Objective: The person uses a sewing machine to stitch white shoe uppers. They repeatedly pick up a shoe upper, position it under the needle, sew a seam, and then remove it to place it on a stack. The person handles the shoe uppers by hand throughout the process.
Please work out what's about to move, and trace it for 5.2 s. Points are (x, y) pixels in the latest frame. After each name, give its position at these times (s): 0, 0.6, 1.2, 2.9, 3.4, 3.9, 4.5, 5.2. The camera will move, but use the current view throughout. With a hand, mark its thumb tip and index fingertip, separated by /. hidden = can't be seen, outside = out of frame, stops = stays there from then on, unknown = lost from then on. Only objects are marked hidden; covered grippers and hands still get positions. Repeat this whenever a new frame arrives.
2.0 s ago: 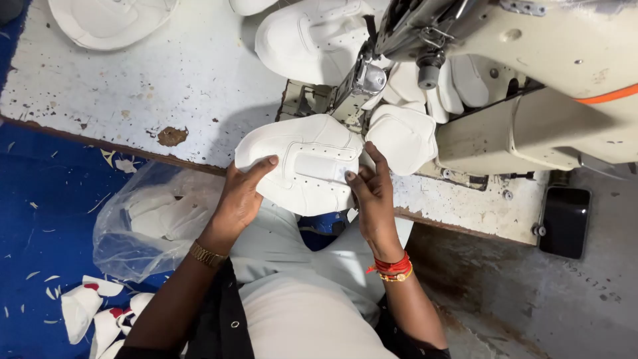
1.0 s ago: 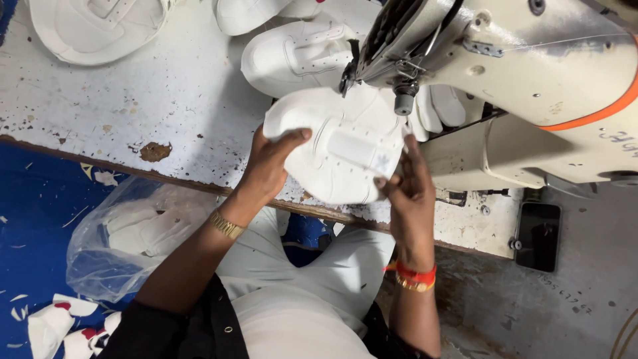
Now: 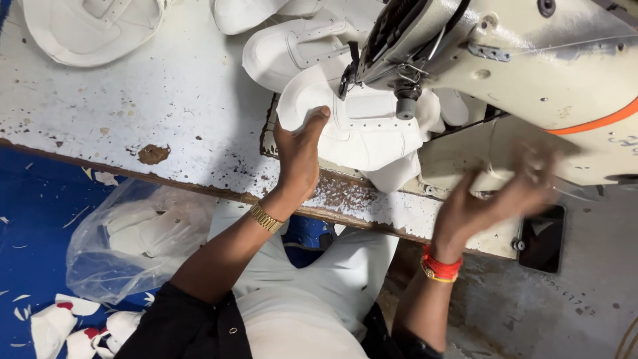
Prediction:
white shoe upper with tongue: (349, 120) (349, 125) (354, 124) (338, 104) (291, 47) (314, 43) (310, 93) (310, 93)
white shoe tongue: (394, 175) (394, 175) (394, 175) (394, 175) (394, 175) (394, 175) (373, 164) (365, 192)
left hand: (325, 113)/(314, 93) (321, 110)/(311, 88) (325, 90)/(325, 69) (315, 80)/(309, 63) (273, 38)/(264, 41) (292, 38)/(288, 29) (168, 51)/(131, 25) (169, 62)/(132, 5)
right hand: (486, 164)/(522, 144) (521, 203)/(558, 190) (527, 208)/(566, 188) outside unknown

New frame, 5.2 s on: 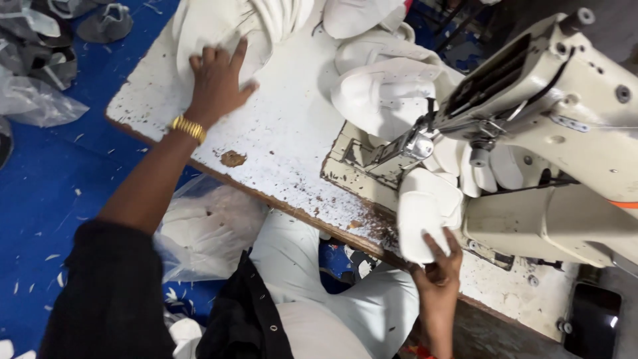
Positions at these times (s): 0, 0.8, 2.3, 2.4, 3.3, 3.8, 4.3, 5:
white shoe upper: (221, 42) (308, 163) (359, 215) (359, 214) (371, 216) (374, 216) (405, 195) (424, 152)
white shoe tongue: (421, 224) (432, 241) (382, 223) (382, 221) (378, 227) (380, 228) (417, 214) (448, 149)
left hand: (258, 83)/(245, 36) (285, 201)/(289, 158) (332, 205)/(332, 189) (332, 205)/(331, 189) (333, 209)/(333, 191) (331, 208)/(334, 191) (362, 191)/(364, 170) (399, 141)/(394, 123)
right hand: (406, 266)/(424, 234) (444, 262)/(453, 242) (402, 237)/(406, 213) (401, 237)/(406, 213) (392, 239)/(412, 214) (381, 251)/(403, 215) (413, 248)/(455, 212) (465, 172)/(478, 139)

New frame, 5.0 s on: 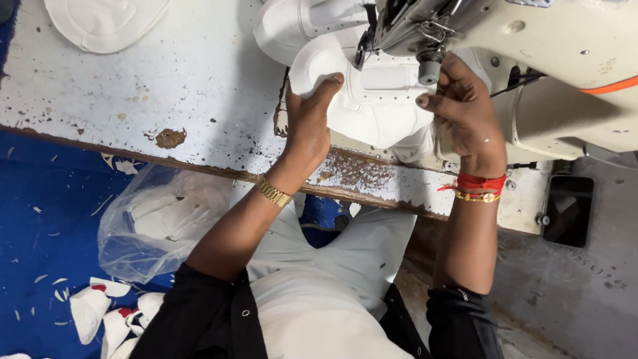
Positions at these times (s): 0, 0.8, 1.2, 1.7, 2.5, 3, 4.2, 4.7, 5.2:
white shoe upper: (361, 90) (366, 91) (362, 96) (364, 94) (359, 91) (355, 85) (333, 56) (303, 34) (311, 33)
left hand: (340, 80)/(332, 59) (336, 95)/(327, 78) (332, 96)/(324, 80) (333, 86)/(325, 71) (334, 49)/(343, 40) (336, 50)/(341, 37) (320, 22)/(325, 16) (290, 20)/outside (290, 14)/outside
right hand: (424, 99)/(432, 56) (539, 160)/(564, 132) (557, 176)/(602, 166) (558, 170)/(599, 160) (555, 179)/(607, 155) (547, 168)/(596, 156) unknown

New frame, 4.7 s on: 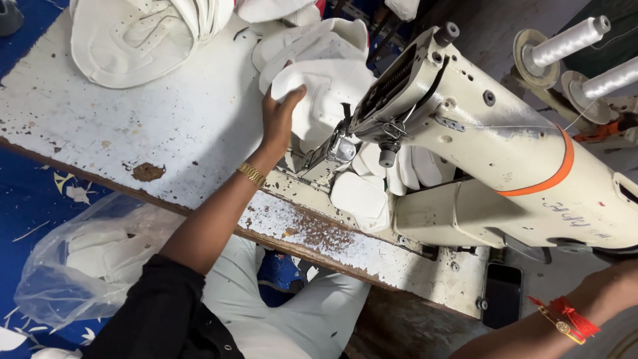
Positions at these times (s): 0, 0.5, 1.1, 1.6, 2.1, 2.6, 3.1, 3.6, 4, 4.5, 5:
white shoe upper: (321, 100) (322, 100) (328, 113) stops
white shoe upper: (132, 42) (132, 42) (132, 42) (144, 48) (192, 167) (260, 195) (273, 201) (272, 202) (281, 207) (292, 212) (298, 216)
white shoe tongue: (359, 196) (359, 196) (353, 179) (363, 184) (330, 266) (366, 235) (313, 255) (287, 248) (296, 253) (307, 258) (362, 263)
left hand: (303, 89)/(292, 65) (301, 85)/(289, 66) (257, 92)/(255, 83) (190, 91)/(160, 47) (235, 235)/(221, 180) (244, 210)/(246, 188) (214, 197)/(228, 187) (215, 195)/(234, 191) (235, 198)/(247, 193) (263, 214)/(267, 194) (275, 215)/(276, 198)

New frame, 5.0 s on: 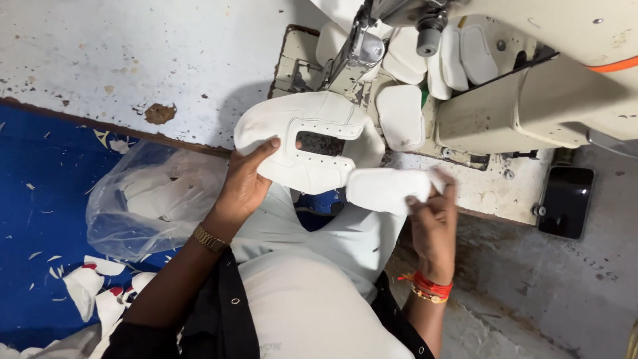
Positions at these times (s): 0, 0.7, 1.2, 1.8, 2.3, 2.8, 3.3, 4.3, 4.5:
white shoe upper: (304, 142) (297, 144) (297, 144) (299, 144) (302, 149) (306, 150) (349, 92) (346, 57) (352, 53)
white shoe tongue: (389, 189) (360, 156) (336, 145) (328, 150) (328, 156) (331, 159) (376, 108) (385, 51) (388, 50)
left hand: (278, 143)/(279, 123) (284, 144)/(282, 121) (280, 141)/(276, 119) (279, 145)/(276, 124) (281, 151)/(276, 124) (282, 150)/(278, 126) (320, 99)/(316, 66) (337, 57)/(332, 50) (336, 63)/(324, 44)
right hand: (410, 200)/(432, 169) (384, 168)/(390, 142) (369, 160)/(373, 136) (354, 161)/(368, 131) (353, 166)/(374, 137) (345, 189)/(374, 139) (393, 149)/(440, 85) (473, 93)/(521, 52) (583, 151)/outside

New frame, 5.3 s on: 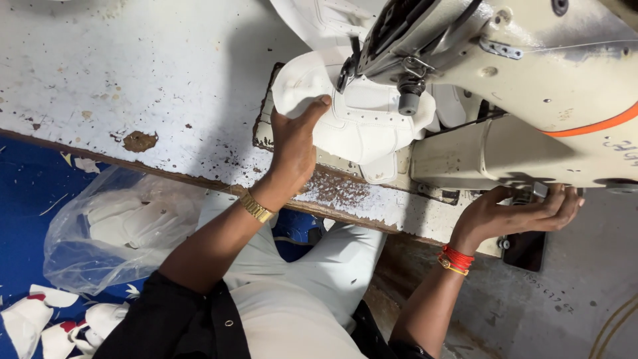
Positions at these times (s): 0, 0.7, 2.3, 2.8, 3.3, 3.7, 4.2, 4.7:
white shoe upper: (349, 108) (358, 105) (351, 96) (307, 38) (307, 42) (322, 24) stops
white shoe tongue: (380, 170) (380, 170) (380, 170) (380, 170) (380, 170) (373, 149) (400, 163) (348, 229)
stack of white shoe uppers: hidden outside outside outside outside outside outside (112, 71)
left hand: (326, 102)/(318, 81) (344, 79)/(341, 50) (336, 86)/(325, 55) (295, 23)/(287, 13) (281, 52)/(282, 46) (246, 35)/(198, 5) outside (225, 122)/(192, 63)
right hand: (516, 184)/(558, 183) (515, 195)/(560, 181) outside unknown

